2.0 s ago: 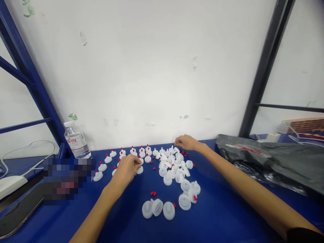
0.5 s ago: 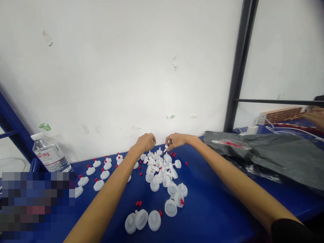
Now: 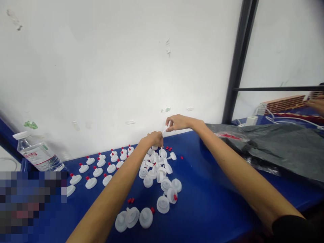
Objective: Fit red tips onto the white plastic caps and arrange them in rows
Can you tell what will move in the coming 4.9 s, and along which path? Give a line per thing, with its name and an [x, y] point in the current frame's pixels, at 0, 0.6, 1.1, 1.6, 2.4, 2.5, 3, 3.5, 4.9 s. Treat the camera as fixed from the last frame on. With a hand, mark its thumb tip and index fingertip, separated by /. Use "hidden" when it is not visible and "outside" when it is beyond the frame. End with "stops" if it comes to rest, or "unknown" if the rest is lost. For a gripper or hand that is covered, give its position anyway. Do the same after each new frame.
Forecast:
white plastic cap: [166, 128] [163, 123] [135, 136] [131, 143] [126, 140] [126, 139] [127, 163] [127, 170] hidden
small red tip: hidden [149, 129] [130, 140] [127, 144] [121, 137] [121, 137] [127, 157] [128, 165] hidden
left hand: [160, 147]/[162, 146] [149, 131]/[151, 132] [130, 142]/[133, 140] [128, 145]/[131, 144] [123, 139]/[125, 137] [123, 139]/[125, 136] [128, 157]/[133, 156] [127, 164]/[130, 167] [132, 170]/[135, 172]
right hand: [168, 132]/[167, 127] [161, 128]/[164, 123] [136, 142]/[137, 135] [131, 149]/[134, 141] [124, 144]/[131, 139] [123, 145]/[130, 139] [137, 127]/[138, 127] [135, 143]/[133, 144] [136, 158]/[134, 155]

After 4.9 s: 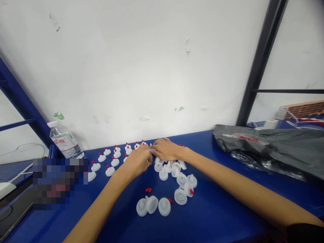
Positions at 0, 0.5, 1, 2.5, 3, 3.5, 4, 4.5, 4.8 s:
white plastic cap: hidden [153, 150] [151, 143] [144, 133] [143, 133] [100, 157] [83, 192] [83, 188] [83, 186]
small red tip: hidden hidden [142, 137] [142, 129] [141, 129] [98, 150] [77, 189] [80, 184] hidden
left hand: [148, 163]/[150, 165] [148, 150]/[148, 150] [142, 139]/[143, 137] [147, 135]/[145, 127] [146, 136]/[144, 127] [104, 156]/[100, 147] [79, 192]/[82, 187] [80, 189]/[84, 178] [90, 172]/[93, 168]
right hand: [152, 152]/[148, 149] [152, 149]/[147, 149] [149, 146]/[149, 140] [148, 136]/[152, 127] [148, 136]/[150, 126] [151, 126]/[153, 123] [147, 141]/[148, 137] [151, 151]/[153, 147] [151, 152]/[154, 150]

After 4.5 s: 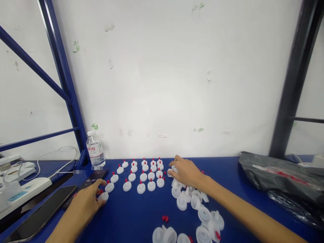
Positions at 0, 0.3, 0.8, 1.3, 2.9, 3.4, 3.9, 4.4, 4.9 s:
white plastic cap: [174, 169] [171, 171] [180, 146] [180, 144] [179, 144] [180, 144] [179, 145] [196, 155] [188, 158]
small red tip: hidden hidden hidden hidden hidden hidden hidden [176, 154] [182, 159]
left hand: [101, 198]/[105, 187] [115, 182]/[116, 178] unknown
right hand: [170, 171]/[171, 167] [169, 171]/[172, 169] [177, 144]/[181, 148] [178, 143]/[181, 144] [178, 144]/[176, 142] [178, 143]/[176, 141] [177, 143]/[177, 141] [193, 156]/[194, 153] [192, 161]/[187, 155]

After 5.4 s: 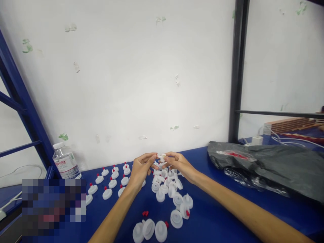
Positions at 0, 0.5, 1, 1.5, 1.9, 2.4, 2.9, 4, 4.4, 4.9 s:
white plastic cap: [161, 157] [160, 160] [110, 197] [103, 207] stops
small red tip: [157, 155] [156, 154] [108, 191] [101, 200] stops
white plastic cap: hidden hidden hidden hidden [162, 183] [156, 167] [161, 161] [162, 161] [159, 165] [145, 169]
small red tip: hidden hidden hidden hidden hidden hidden hidden [152, 160] [155, 163] [142, 162]
left hand: [157, 155]/[157, 154] [160, 155]/[158, 152] [107, 191]/[108, 188] [102, 199]/[104, 201] [103, 199]/[101, 198] [144, 170]/[147, 174] [158, 171]/[155, 168] [153, 159]/[151, 160] [158, 163]/[157, 162] [146, 164]/[145, 161]
right hand: [164, 157]/[161, 158] [163, 157]/[159, 162] [165, 152]/[164, 156] [156, 191]/[148, 184] [160, 188]/[157, 188] [155, 170]/[153, 165] [161, 159]/[159, 160] [160, 164]/[162, 161] [158, 167]/[160, 164] [162, 157]/[159, 155]

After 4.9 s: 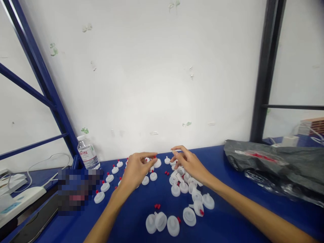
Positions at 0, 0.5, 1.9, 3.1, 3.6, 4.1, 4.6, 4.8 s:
white plastic cap: [157, 163] [135, 191] hidden hidden hidden hidden [138, 190] [138, 190]
small red tip: [155, 156] [134, 184] hidden hidden [134, 183] stops
white plastic cap: hidden hidden [177, 179] [170, 159] [170, 159] [170, 160] [153, 179] [147, 186]
small red tip: hidden hidden [168, 172] [166, 160] [167, 162] [167, 159] hidden hidden
left hand: [158, 158]/[157, 155] [134, 185]/[136, 186] [162, 169]/[167, 171] [165, 163]/[168, 160] [167, 164]/[170, 162] [164, 161]/[169, 160] unknown
right hand: [174, 152]/[171, 150] [175, 154]/[172, 153] [178, 183]/[170, 181] [171, 157]/[168, 156] [170, 160]/[168, 156] [173, 156]/[170, 156] [175, 153]/[171, 158] [175, 153]/[172, 158]

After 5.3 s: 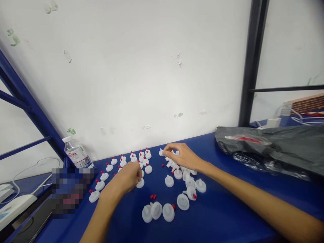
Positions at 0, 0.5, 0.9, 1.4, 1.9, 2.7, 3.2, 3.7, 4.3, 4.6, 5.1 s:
white plastic cap: [169, 181] [169, 181] [169, 181] [169, 181] [169, 181] [167, 178] [167, 178] [165, 177] [150, 175] hidden hidden
small red tip: [163, 165] [163, 165] [163, 167] [164, 170] [164, 171] [163, 172] [164, 173] [157, 171] [149, 169] hidden hidden
left hand: [133, 181]/[139, 183] [137, 177]/[140, 176] [153, 168]/[156, 172] [155, 168]/[159, 173] [162, 174]/[164, 176] [169, 179]/[164, 181] [157, 170]/[162, 165] [163, 166]/[164, 164] [147, 170]/[147, 174] [157, 168]/[156, 173] [154, 197]/[154, 198]
right hand: [164, 154]/[164, 157] [164, 165]/[164, 167] [173, 169]/[159, 167] [168, 168]/[165, 172] [172, 161]/[162, 163] [166, 173]/[163, 175] [165, 174]/[164, 174] [170, 162]/[164, 158] [174, 153]/[170, 155] [172, 158]/[171, 160] [177, 166]/[174, 163]

